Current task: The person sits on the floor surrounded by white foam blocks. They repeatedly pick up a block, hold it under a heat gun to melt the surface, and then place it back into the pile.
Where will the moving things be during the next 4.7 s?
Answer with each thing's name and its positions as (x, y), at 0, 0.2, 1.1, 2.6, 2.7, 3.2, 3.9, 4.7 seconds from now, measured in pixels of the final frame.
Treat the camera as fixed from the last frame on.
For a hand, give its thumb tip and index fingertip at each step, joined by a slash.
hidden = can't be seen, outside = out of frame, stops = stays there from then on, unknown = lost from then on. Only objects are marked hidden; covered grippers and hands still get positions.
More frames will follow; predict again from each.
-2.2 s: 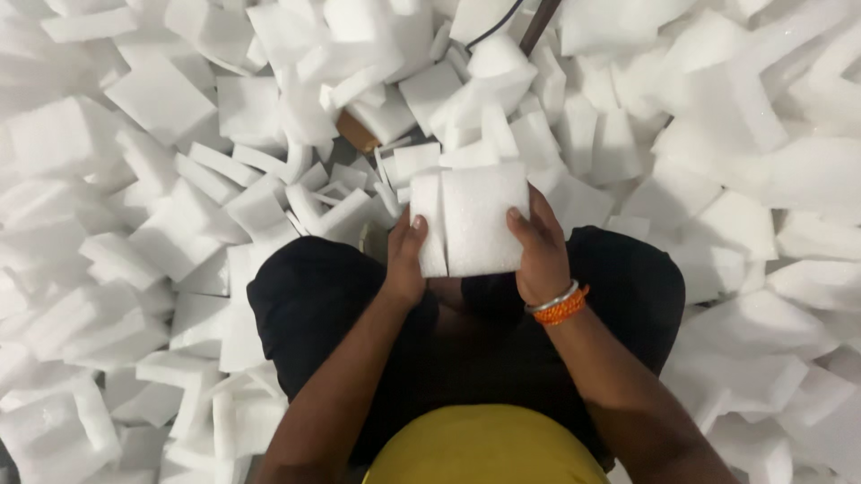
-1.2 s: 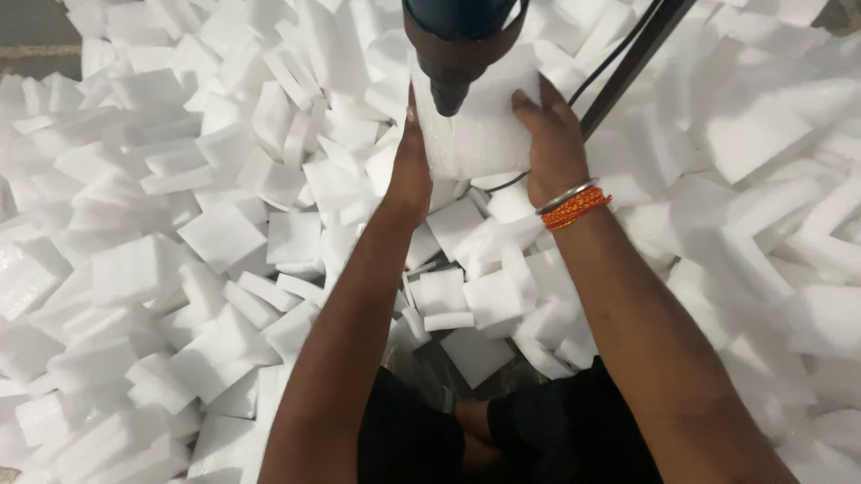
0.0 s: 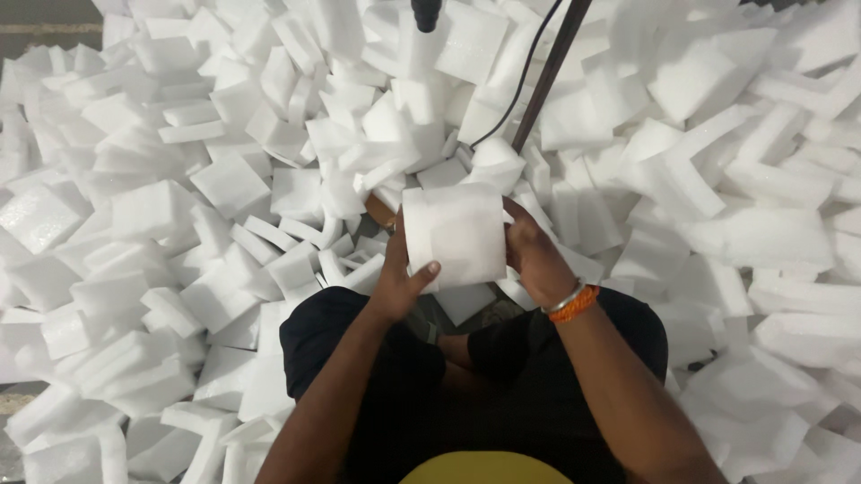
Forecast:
white foam corner assembly: (455, 235) (461, 227) (439, 62) (465, 250) (459, 243) (460, 220) (431, 47) (438, 200)
left hand: (440, 265)/(408, 203) (434, 245)/(412, 202) (392, 66)/(395, 49) (458, 288)/(415, 220) (425, 244)/(414, 225) (446, 260)/(403, 183) (371, 9)/(371, 9) (409, 230)/(382, 168)
right hand: (516, 216)/(488, 198) (494, 233)/(513, 192) (473, 60)/(479, 34) (515, 230)/(502, 223) (500, 226)/(511, 196) (496, 199)/(493, 183) (476, 29)/(468, 37) (468, 240)/(485, 175)

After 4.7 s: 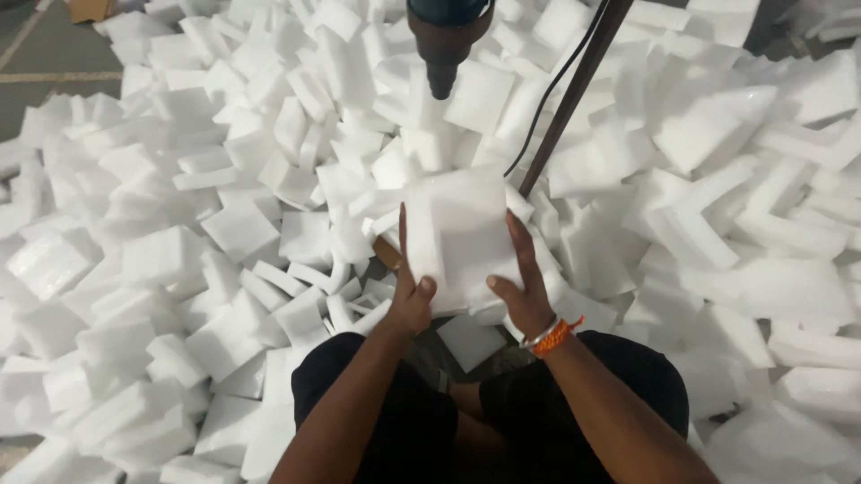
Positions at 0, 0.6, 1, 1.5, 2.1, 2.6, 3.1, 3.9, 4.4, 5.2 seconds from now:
white foam corner assembly: (459, 239) (182, 439) hidden hidden hidden hidden hidden hidden hidden hidden
L-shaped white foam piece: hidden (294, 451) (294, 451) (294, 451) (294, 451) (294, 451) (289, 440) (392, 385) (438, 392) (542, 315)
left hand: (430, 274)/(404, 207) (85, 472)/(99, 443) (28, 473)/outside (298, 417)/(279, 391) (265, 458)/(222, 423) (229, 481)/(227, 474) (261, 472)/(237, 452) (351, 418)/(318, 395) (421, 390)/(414, 370) (287, 386)/(243, 385)
right hand: (488, 280)/(507, 213) (504, 289)/(497, 263) (506, 284)/(504, 276) (524, 323)/(521, 314) (516, 327)/(515, 314) (518, 332)/(517, 318) (517, 334)/(515, 319) (417, 411)/(411, 354) (460, 400)/(456, 351) (499, 354)/(513, 319)

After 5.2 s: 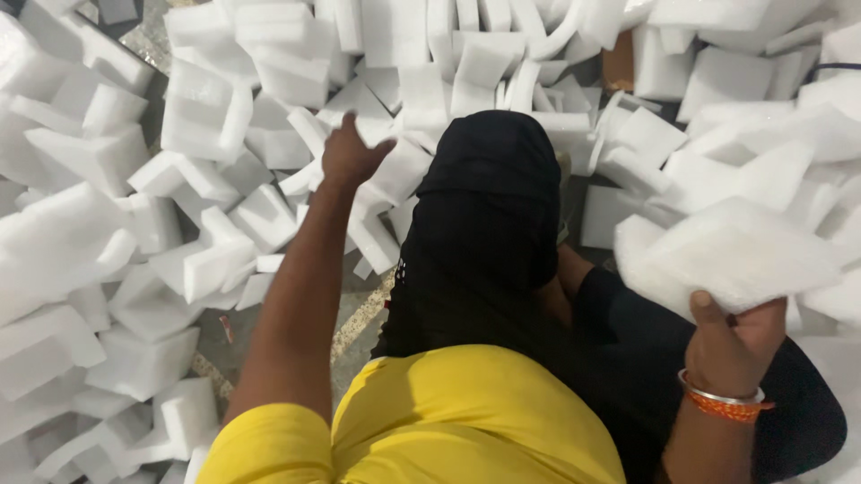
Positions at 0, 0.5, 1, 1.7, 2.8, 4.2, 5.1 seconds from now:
L-shaped white foam piece: (720, 258) (711, 255) (732, 272) (760, 239) outside outside outside
flat white foam square: (394, 168) (379, 76) (754, 242) (857, 210) outside outside outside
left hand: (397, 142)/(354, 110) (357, 109)/(322, 89) (645, 257)/(643, 193) (724, 193)/(709, 124) outside (788, 227)/(776, 82) (825, 128)/(800, 50)
right hand: (697, 289)/(742, 260) (689, 285)/(739, 248) (717, 301)/(789, 272) (786, 268)/(824, 233) outside outside outside

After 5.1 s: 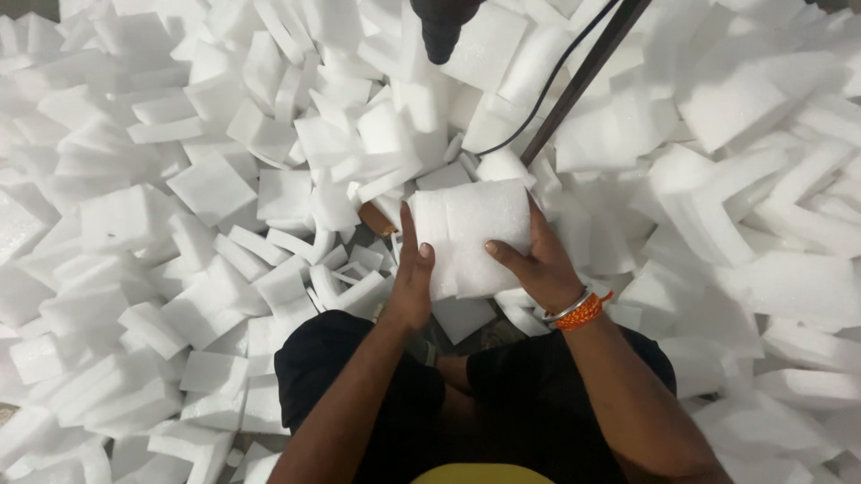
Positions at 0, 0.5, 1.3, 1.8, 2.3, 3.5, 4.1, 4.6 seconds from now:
L-shaped white foam piece: (487, 237) (476, 99) (465, 119) (469, 223) (477, 213) (467, 60) (451, 206) (214, 397)
flat white foam square: (430, 242) (419, 101) (412, 122) (420, 223) (423, 227) (407, 62) (400, 217) (132, 414)
left hand: (430, 239)/(405, 200) (404, 94)/(396, 75) (399, 111)/(392, 76) (431, 253)/(399, 185) (407, 225)/(413, 202) (382, 30)/(390, 24) (419, 252)/(382, 167) (125, 408)/(85, 408)
right hand: (488, 243)/(506, 185) (487, 95)/(490, 61) (470, 114)/(479, 76) (483, 210)/(472, 191) (495, 196)/(506, 165) outside (459, 193)/(474, 160) (451, 245)/(443, 247)

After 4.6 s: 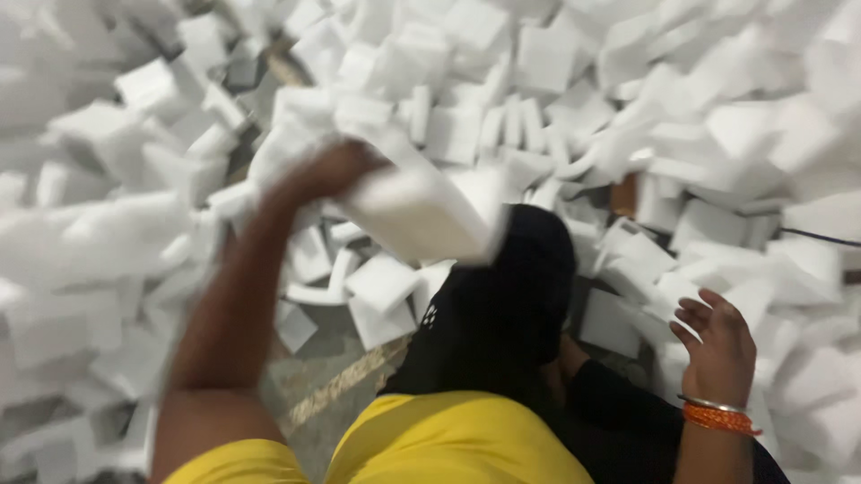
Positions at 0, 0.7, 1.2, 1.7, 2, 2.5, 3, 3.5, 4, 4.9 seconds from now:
L-shaped white foam piece: hidden (333, 268) (362, 276) (420, 131) (639, 312) (751, 422) (703, 387) (708, 387) (727, 377) outside
flat white foam square: hidden (385, 270) (371, 284) (414, 205) (571, 366) (597, 303) (630, 342) (640, 336) (654, 327) (813, 180)
left hand: (389, 168)/(364, 143) (412, 302)/(404, 248) (365, 281)/(353, 260) (390, 226)/(388, 189) (545, 349)/(567, 324) (597, 316)/(594, 276) (655, 360)/(654, 301) (673, 349)/(665, 297) (677, 332)/(671, 281) (826, 161)/(804, 168)
right hand: (733, 301)/(704, 292) (683, 332)/(673, 327) (673, 340)/(669, 331) (667, 348)/(672, 327) (668, 395)/(688, 346) (739, 449)/(800, 437) (707, 408)/(766, 400) (716, 409)/(773, 402) (730, 397)/(790, 385) outside

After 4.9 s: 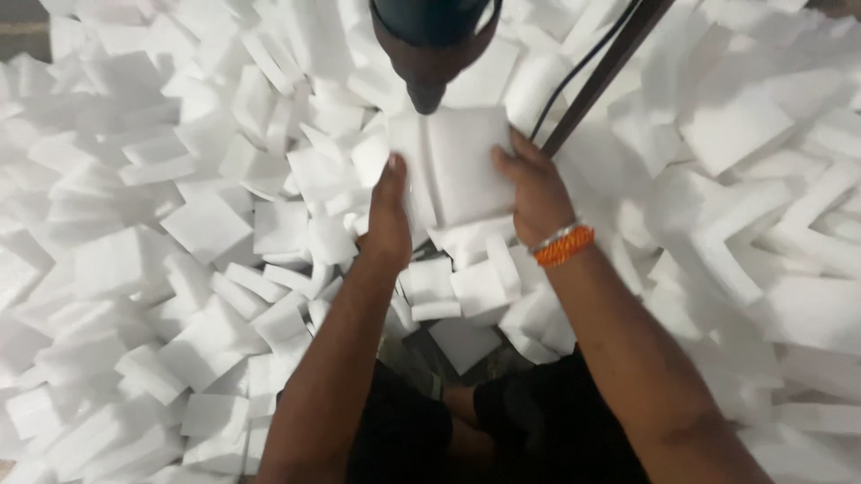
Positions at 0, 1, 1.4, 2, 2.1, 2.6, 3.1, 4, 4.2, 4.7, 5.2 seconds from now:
L-shaped white foam piece: (471, 164) (470, 235) (487, 322) (502, 314) (497, 302) (473, 195) (481, 48) (483, 282) (488, 310) (487, 279) (457, 100)
flat white foam square: (410, 169) (416, 244) (433, 325) (440, 321) (436, 308) (415, 201) (410, 74) (427, 285) (430, 320) (426, 291) (395, 116)
left hand: (394, 162)/(406, 155) (402, 232)/(400, 202) (449, 369)/(407, 286) (454, 343)/(416, 269) (448, 331)/(415, 263) (404, 204)/(401, 174) (377, 47)/(393, 31) (451, 337)/(406, 253) (455, 386)/(407, 281) (440, 390)/(387, 240) (366, 89)/(383, 67)
right hand: (496, 154)/(487, 127) (485, 231)/(501, 189) (515, 287)/(503, 258) (516, 324)/(543, 261) (513, 315)/(540, 254) (491, 208)/(504, 154) (489, 46)/outside (512, 278)/(503, 238) (536, 281)/(512, 261) (501, 248)/(499, 209) (493, 95)/(474, 72)

